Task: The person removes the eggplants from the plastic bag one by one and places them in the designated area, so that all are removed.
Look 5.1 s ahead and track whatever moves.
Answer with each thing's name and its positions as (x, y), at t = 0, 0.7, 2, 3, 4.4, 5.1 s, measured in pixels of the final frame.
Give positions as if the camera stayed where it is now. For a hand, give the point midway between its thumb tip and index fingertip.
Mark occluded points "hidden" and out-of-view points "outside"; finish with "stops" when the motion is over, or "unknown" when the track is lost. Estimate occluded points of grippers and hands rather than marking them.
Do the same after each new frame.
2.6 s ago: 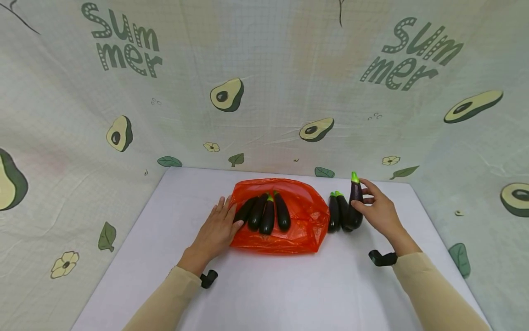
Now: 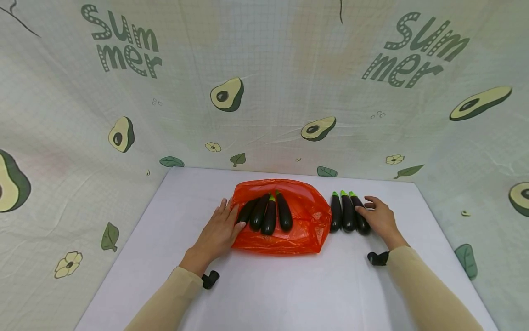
right hand: (367, 203) (369, 202) (335, 193) (291, 199) (284, 202) (288, 199)

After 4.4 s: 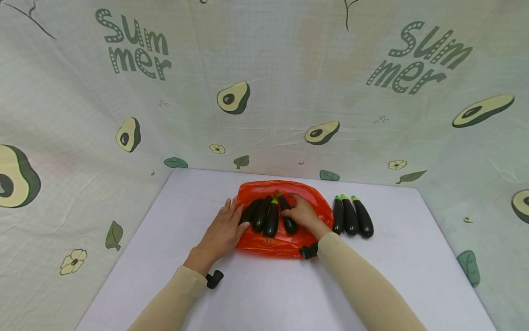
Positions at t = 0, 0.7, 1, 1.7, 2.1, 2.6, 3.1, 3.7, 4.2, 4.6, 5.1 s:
dark purple eggplant: (288, 214) (289, 211) (292, 211) (297, 210) (299, 210) (303, 211) (307, 210) (317, 209) (328, 207) (338, 206) (348, 205)
right hand: (286, 205) (292, 201) (295, 202) (300, 200) (303, 199) (307, 200) (311, 200) (324, 199) (336, 196) (346, 195) (356, 194)

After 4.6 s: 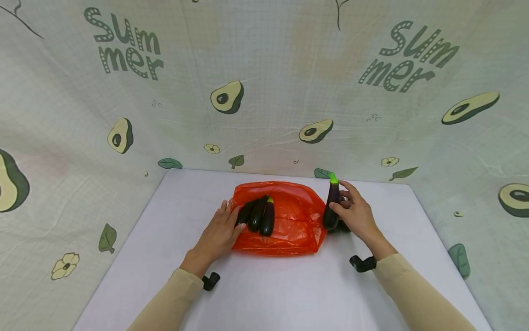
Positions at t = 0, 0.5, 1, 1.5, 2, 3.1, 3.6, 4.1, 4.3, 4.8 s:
dark purple eggplant: (332, 204) (343, 202) (356, 203) (371, 203) (378, 209) (373, 216) stops
right hand: (340, 193) (350, 192) (364, 191) (379, 191) (384, 197) (377, 206) (375, 207) (378, 207) (378, 206) (377, 200)

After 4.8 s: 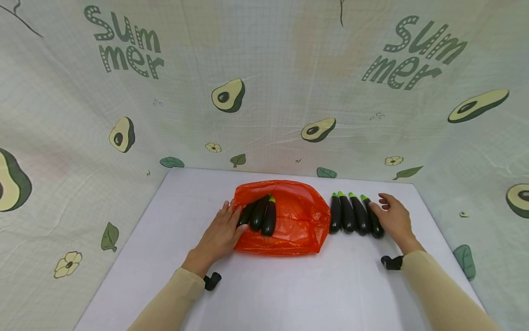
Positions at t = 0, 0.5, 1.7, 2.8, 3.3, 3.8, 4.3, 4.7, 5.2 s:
dark purple eggplant: (269, 217) (269, 217) (269, 217) (269, 217) (269, 216) (271, 215) (276, 213) (279, 213) (283, 212)
right hand: (381, 200) (369, 193) (315, 195) (274, 206) (272, 206) (274, 206) (279, 203) (281, 202) (286, 201)

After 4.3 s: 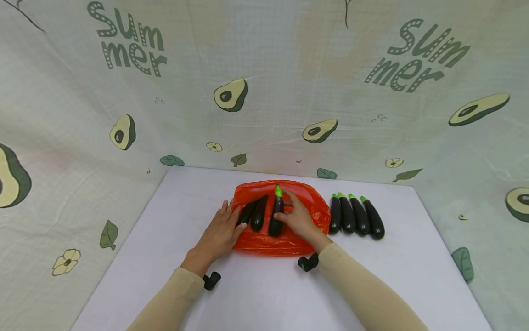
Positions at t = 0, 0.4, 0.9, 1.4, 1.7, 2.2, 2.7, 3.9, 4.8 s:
dark purple eggplant: (277, 213) (280, 213) (284, 212) (288, 213) (292, 213) (297, 212) (302, 212) (314, 210) (327, 208)
right hand: (279, 203) (282, 203) (287, 201) (291, 201) (294, 201) (299, 201) (306, 200) (319, 197) (332, 196)

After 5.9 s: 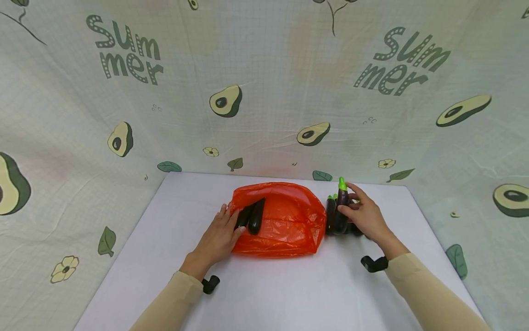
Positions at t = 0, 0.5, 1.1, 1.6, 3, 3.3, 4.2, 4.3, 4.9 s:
dark purple eggplant: (341, 208) (352, 207) (366, 208) (381, 207) (384, 220) stops
right hand: (347, 195) (358, 195) (372, 196) (387, 195) (390, 208) stops

